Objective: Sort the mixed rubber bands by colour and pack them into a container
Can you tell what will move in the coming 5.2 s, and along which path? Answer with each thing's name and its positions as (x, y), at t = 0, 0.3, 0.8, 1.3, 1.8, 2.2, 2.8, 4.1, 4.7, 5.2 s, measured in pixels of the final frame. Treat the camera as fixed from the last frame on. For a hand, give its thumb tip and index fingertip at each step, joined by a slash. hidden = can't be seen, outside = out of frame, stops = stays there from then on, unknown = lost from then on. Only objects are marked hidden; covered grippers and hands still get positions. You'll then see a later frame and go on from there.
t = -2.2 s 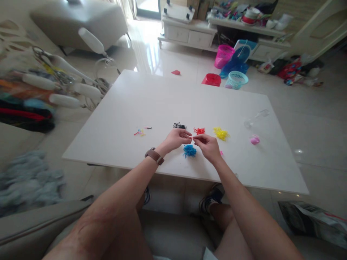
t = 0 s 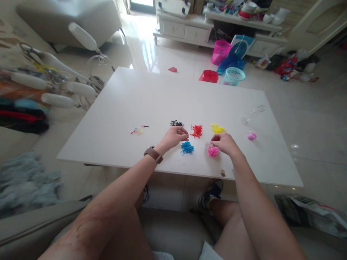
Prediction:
left hand: (190, 137)/(188, 135) (189, 136)/(188, 135) (191, 137)/(192, 138) (192, 138)/(194, 138) (189, 139)/(190, 139) (183, 137)/(185, 137) (159, 137)/(149, 131) (188, 130)/(185, 129) stops
right hand: (213, 143)/(211, 143) (213, 145)/(212, 146) (199, 139)/(199, 139) (196, 136)/(197, 138) (200, 131)/(202, 132) (202, 128)/(204, 130) (200, 130)/(202, 133) (190, 133)/(191, 132) (206, 129)/(208, 128) (225, 127)/(229, 127)

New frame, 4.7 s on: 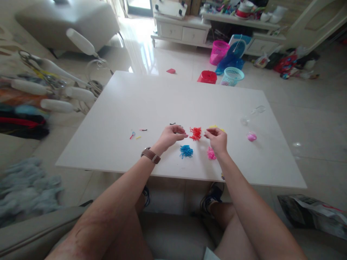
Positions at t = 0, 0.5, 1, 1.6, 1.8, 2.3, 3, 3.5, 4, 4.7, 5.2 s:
red rubber band: (131, 137) (131, 137) (131, 137) (131, 137) (131, 137) (131, 137) hidden hidden (155, 134) (185, 140) (186, 138)
yellow rubber band: (139, 138) (139, 138) (139, 138) (139, 138) (139, 138) (139, 138) (139, 138) hidden hidden (186, 141) (208, 138)
left hand: (189, 137)/(184, 134) (189, 134)/(183, 133) (192, 136)/(187, 135) (191, 136)/(187, 136) (190, 136)/(187, 136) (186, 136)/(184, 136) (136, 139)/(134, 133) (135, 138)/(137, 137) (156, 136)/(157, 134) (186, 142)/(186, 140) (186, 141)/(187, 139)
right hand: (205, 131)/(207, 131) (225, 128)/(229, 129) (192, 137)/(192, 133) (208, 137)/(209, 138) (210, 145)/(211, 146) (213, 148)/(215, 149) (212, 143)/(214, 145) (210, 143)/(211, 145) (202, 141)/(203, 143) (188, 142)/(187, 142) (206, 134)/(208, 134)

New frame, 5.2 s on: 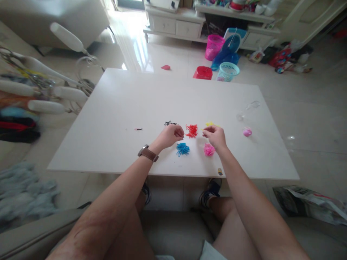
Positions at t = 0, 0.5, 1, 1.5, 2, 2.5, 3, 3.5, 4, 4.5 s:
black rubber band: (139, 129) (139, 129) (139, 129) (139, 129) (139, 129) (139, 129) (143, 131) (146, 132) (169, 134) (178, 139)
red rubber band: (182, 136) (180, 137) (180, 137) (179, 134) (180, 136) (188, 135) (197, 134) hidden hidden hidden
yellow rubber band: (203, 135) (212, 130) hidden hidden hidden hidden hidden hidden hidden hidden
left hand: (182, 139)/(183, 137) (182, 140)/(181, 138) (182, 139)/(183, 137) (181, 135)/(180, 135) (183, 133)/(179, 131) (181, 132)/(180, 132) (149, 134)/(143, 124) (143, 134)/(146, 133) (167, 138)/(170, 136) (179, 143)/(181, 140)
right hand: (202, 131)/(204, 131) (213, 126)/(214, 124) (184, 141)/(183, 139) (186, 145)/(185, 145) (181, 140)/(182, 141) (189, 136)/(189, 138) (197, 134)/(197, 137) (199, 132)/(198, 135) (187, 138)/(185, 137) (183, 137)/(182, 137)

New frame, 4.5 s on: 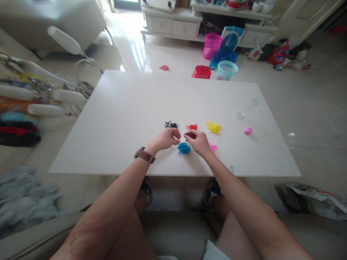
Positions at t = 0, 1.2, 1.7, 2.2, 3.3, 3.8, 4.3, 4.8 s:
clear plastic jar: (240, 116) (240, 116) (240, 116) (240, 116) (240, 116) (244, 115) (242, 220) outside
black rubber band: (178, 139) (175, 131) (172, 131) hidden hidden hidden hidden hidden
pink rubber band: hidden (184, 135) (199, 130) (210, 144) hidden hidden hidden hidden
left hand: (180, 143)/(181, 140) (181, 135)/(178, 130) (174, 135)/(175, 130) (175, 135)/(176, 131) (187, 142)/(191, 139) (188, 143)/(192, 140) (218, 180)/(223, 162) (213, 214)/(216, 206)
right hand: (184, 137)/(182, 137) (184, 137)/(183, 137) (199, 131)/(198, 133) (209, 144)/(210, 144) (245, 117)/(248, 109) (243, 117)/(242, 112) (230, 186)/(220, 180) (261, 244)/(253, 242)

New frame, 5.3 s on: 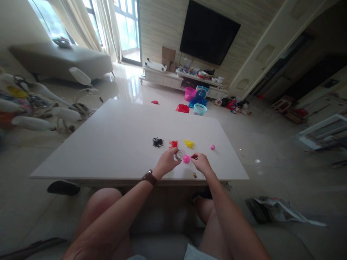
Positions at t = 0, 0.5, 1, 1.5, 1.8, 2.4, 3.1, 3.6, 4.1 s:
bunch of pink rubber bands: (188, 159) (187, 160) (186, 159) (182, 159) (180, 160) stops
left hand: (179, 161)/(179, 157) (178, 165)/(178, 162) (174, 166)/(174, 163) (174, 165)/(175, 161) (174, 166)/(176, 162) (173, 164)/(175, 161) (176, 165)/(177, 161) stops
right hand: (192, 160)/(191, 160) (188, 161)/(185, 160) (187, 158)/(186, 158) (181, 158)/(179, 159) (180, 160)/(179, 160) (179, 159)/(177, 160) (181, 157)/(179, 158) stops

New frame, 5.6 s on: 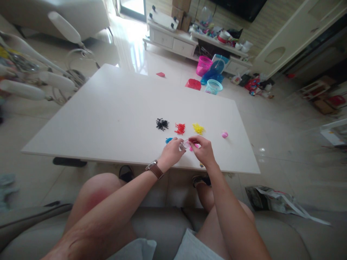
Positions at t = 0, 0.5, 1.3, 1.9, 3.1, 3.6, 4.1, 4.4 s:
bunch of pink rubber bands: hidden hidden (194, 147) (193, 146) (192, 140) (190, 141) stops
right hand: (190, 142)/(188, 141) (191, 143)/(188, 140) (194, 149)/(191, 145) (194, 144)/(192, 144) (191, 139)/(194, 138) stops

